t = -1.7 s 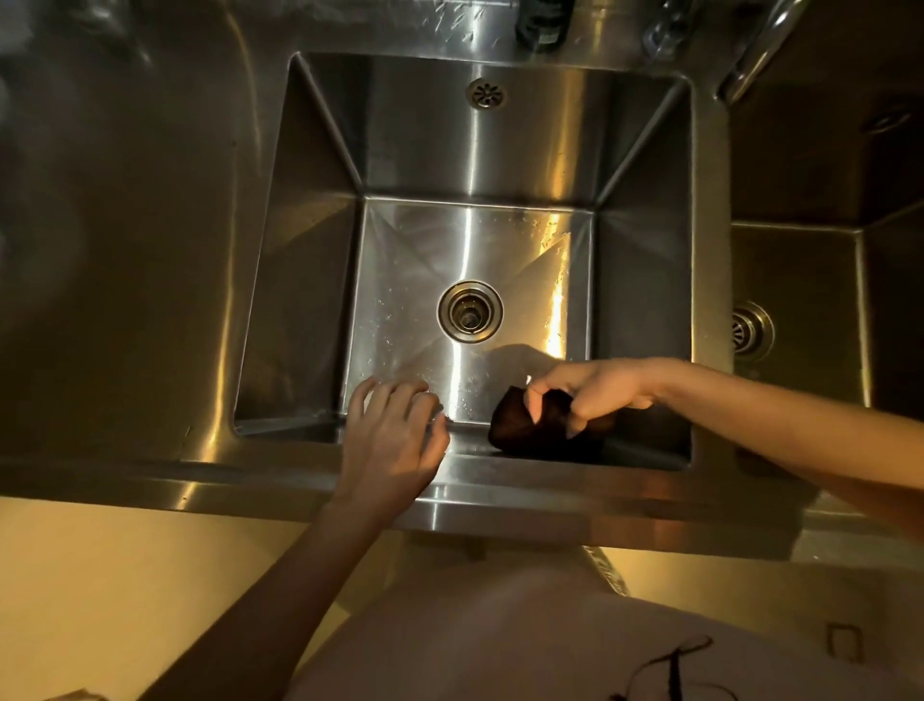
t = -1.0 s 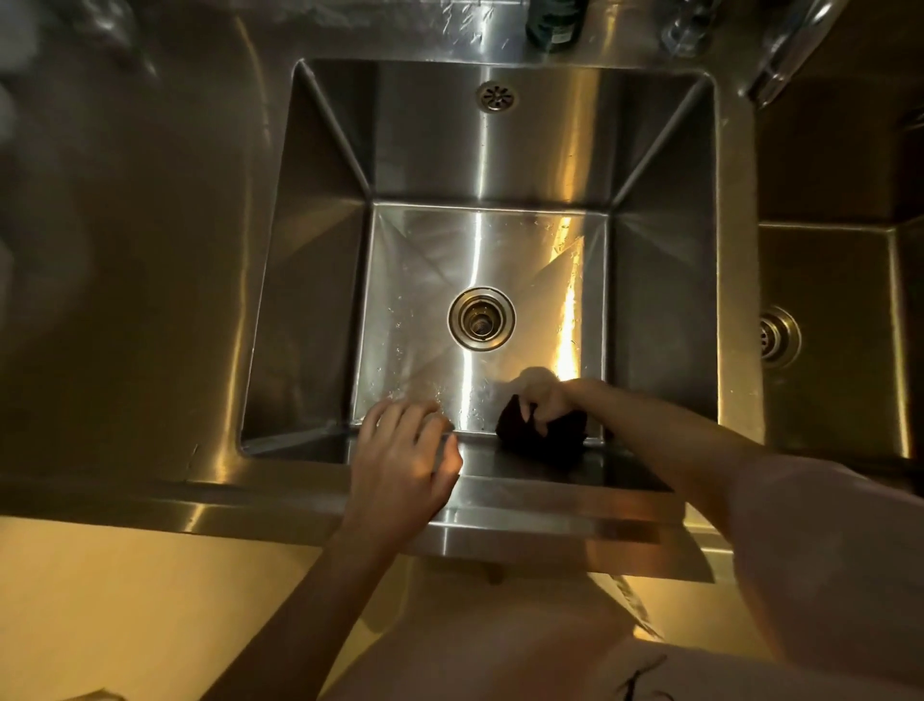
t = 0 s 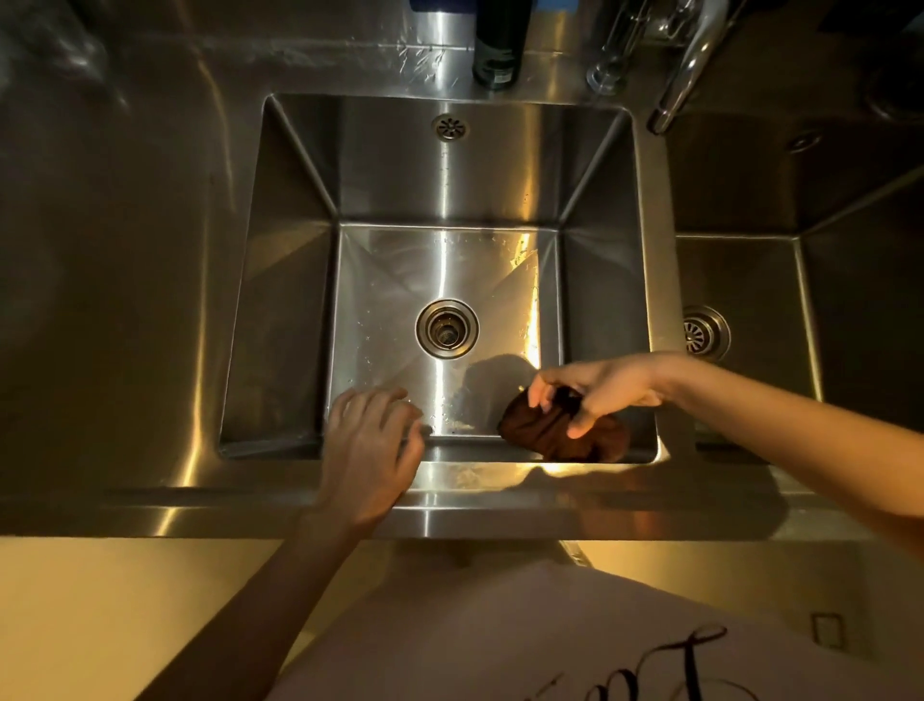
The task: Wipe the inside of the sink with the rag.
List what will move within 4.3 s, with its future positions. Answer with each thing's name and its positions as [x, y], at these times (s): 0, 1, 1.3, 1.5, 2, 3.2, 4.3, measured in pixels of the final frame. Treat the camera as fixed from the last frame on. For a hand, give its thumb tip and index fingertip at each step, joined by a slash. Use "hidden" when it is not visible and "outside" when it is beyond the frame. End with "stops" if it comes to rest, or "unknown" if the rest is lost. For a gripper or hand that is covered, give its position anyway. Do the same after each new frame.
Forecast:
dark brown rag: [556, 425] [483, 401] [428, 401] [388, 391] [359, 375] [389, 397] [388, 365]
left hand: [413, 421]/[409, 416] [283, 348]/[282, 347] [285, 348]/[286, 350] [282, 349]/[285, 351] [282, 353]/[287, 350] [281, 356]/[287, 356] [291, 361]/[295, 362]
right hand: [576, 437]/[535, 414] [483, 419]/[486, 389] [424, 413]/[428, 384] [385, 396]/[391, 369] [361, 386]/[363, 341] [398, 419]/[374, 397] [392, 396]/[378, 362]

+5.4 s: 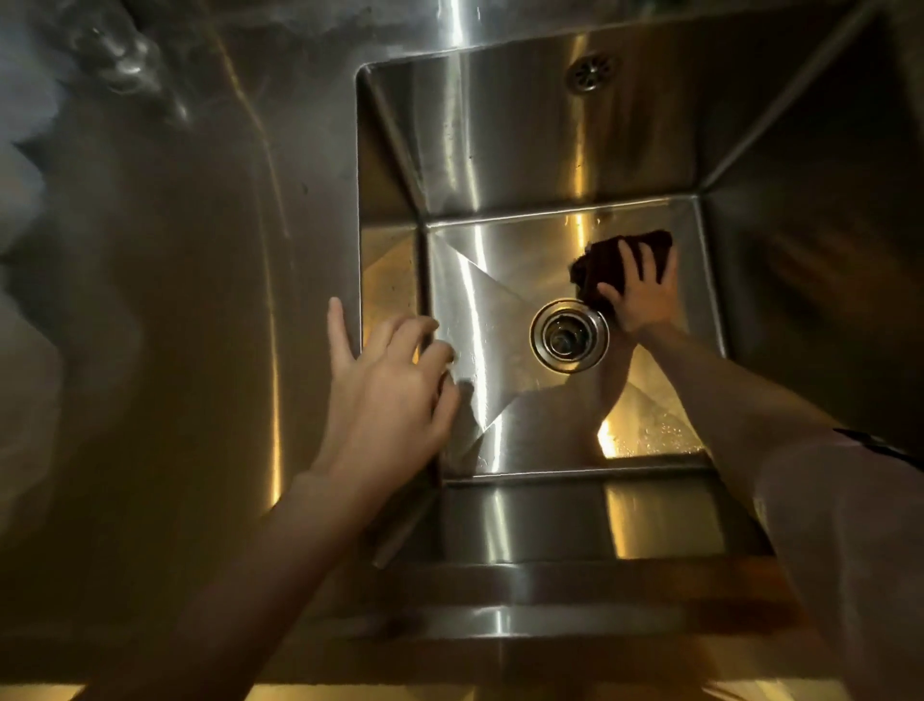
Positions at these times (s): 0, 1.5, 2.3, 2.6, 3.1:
dark brown rag: [621, 267] [644, 258] [666, 359] [674, 415] [684, 412]
left hand: [448, 381]/[438, 376] [444, 258]/[441, 267] [436, 267]/[433, 270] stops
right hand: [602, 285]/[624, 246] [628, 269]/[657, 237] [643, 352]/[686, 349] [652, 400]/[694, 423] [668, 387]/[706, 416]

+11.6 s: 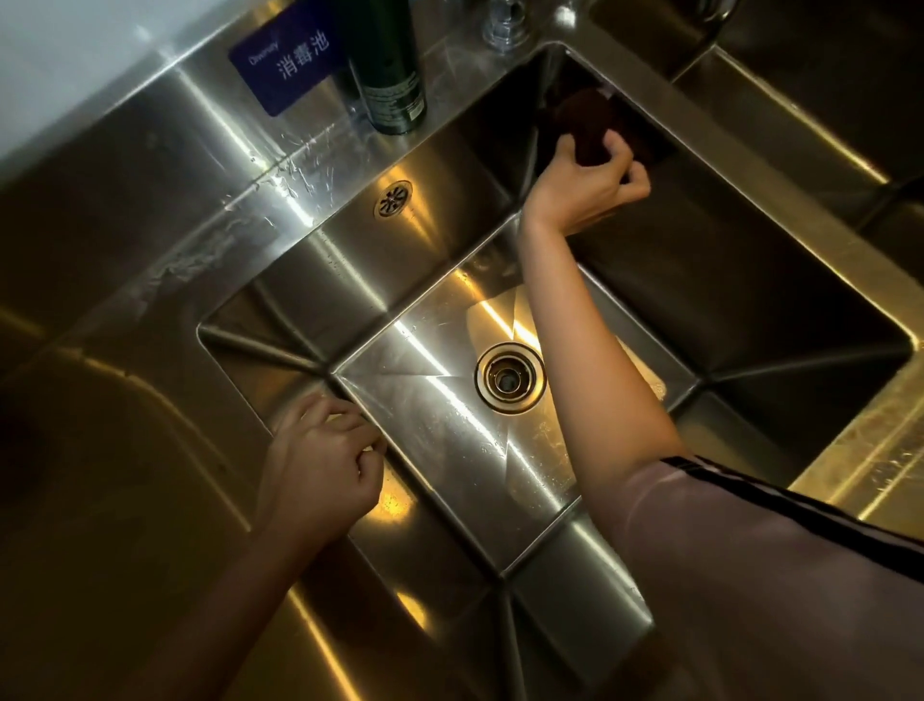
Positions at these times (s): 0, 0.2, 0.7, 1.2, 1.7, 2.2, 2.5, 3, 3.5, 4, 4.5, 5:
dark brown rag: [585, 124] [552, 164] [535, 208] [552, 92] [514, 187] [507, 195] [489, 135] [380, 274] [469, 217] [503, 247] [433, 319] [419, 343]
right hand: [564, 147]/[599, 145] [534, 179]/[560, 178] [521, 221]/[540, 219] [547, 121]/[571, 110] [515, 210]/[524, 187] [515, 212]/[521, 193] [501, 162]/[510, 134] [394, 299]/[393, 273] [484, 242]/[480, 216] [470, 274]/[495, 225] [406, 356]/[413, 326] [427, 371]/[421, 346]

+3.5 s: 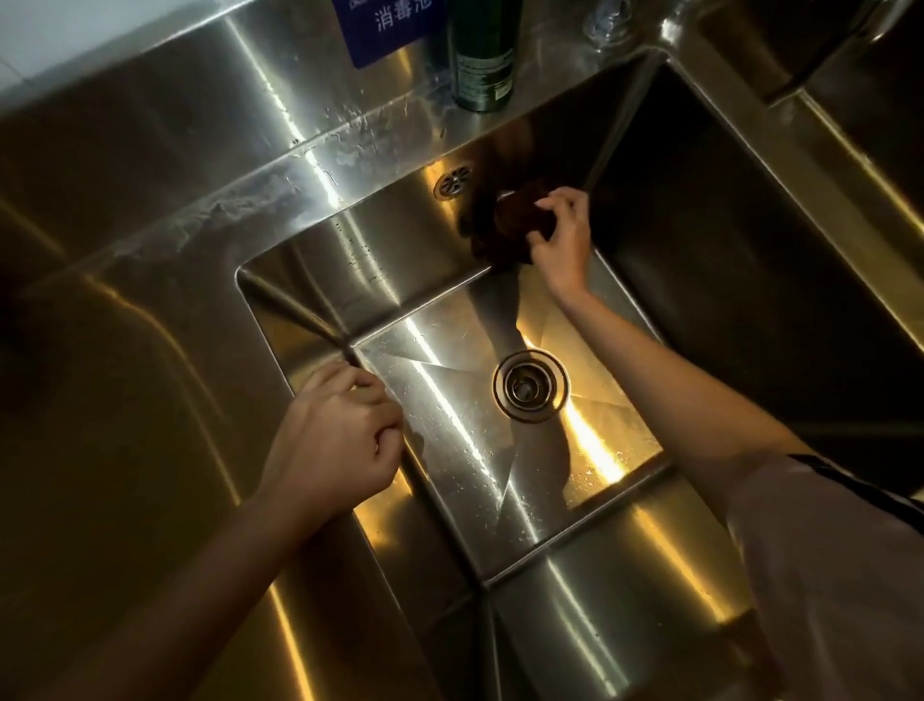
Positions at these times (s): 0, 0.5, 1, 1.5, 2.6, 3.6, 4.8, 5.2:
dark brown rag: [525, 214] [550, 252] [464, 312] [445, 333] [535, 451] [526, 465] [510, 320] [525, 387]
right hand: [536, 242]/[536, 215] [511, 273]/[546, 229] [430, 344]/[442, 315] [448, 363]/[446, 337] [484, 464]/[519, 440] [560, 497]/[512, 482] [490, 342]/[494, 306] [520, 391]/[521, 352]

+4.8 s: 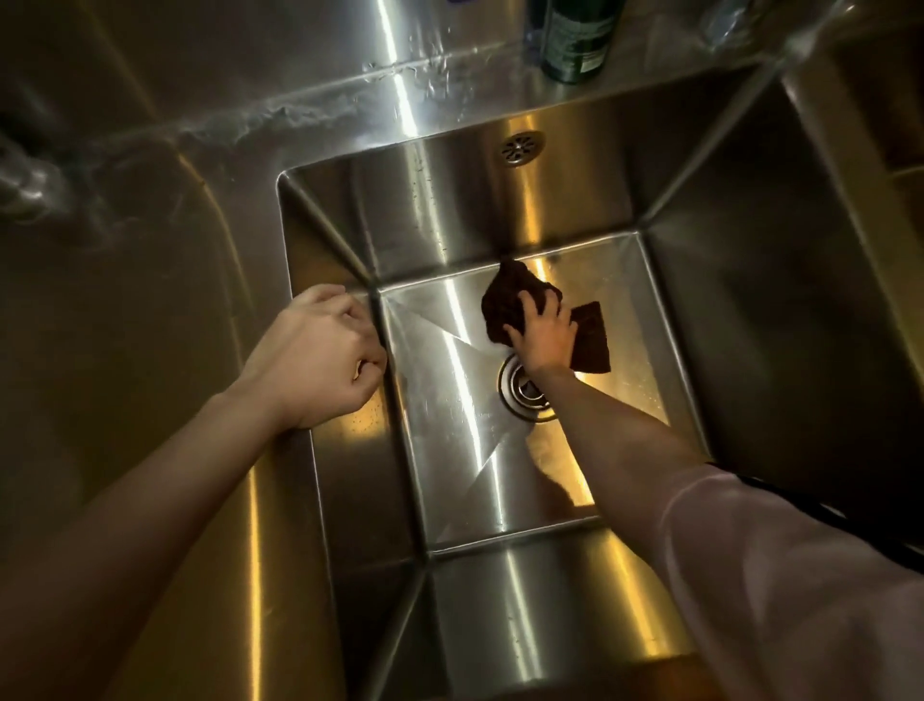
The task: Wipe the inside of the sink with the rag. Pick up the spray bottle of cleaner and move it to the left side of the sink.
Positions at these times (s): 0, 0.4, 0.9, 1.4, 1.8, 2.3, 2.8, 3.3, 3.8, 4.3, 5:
dark brown rag: [537, 314] [528, 381] [503, 401] [572, 445] [660, 489] outside outside hidden outside hidden hidden
left hand: [378, 360]/[372, 379] [374, 359]/[371, 373] [363, 399]/[374, 382] [400, 436]/[412, 387] [469, 447]/[474, 368] [820, 523]/[813, 403] outside outside outside outside unknown
right hand: [510, 329]/[526, 295] [521, 382]/[536, 346] [504, 429]/[524, 367] [562, 479]/[613, 398] [648, 519]/[715, 436] outside outside unknown

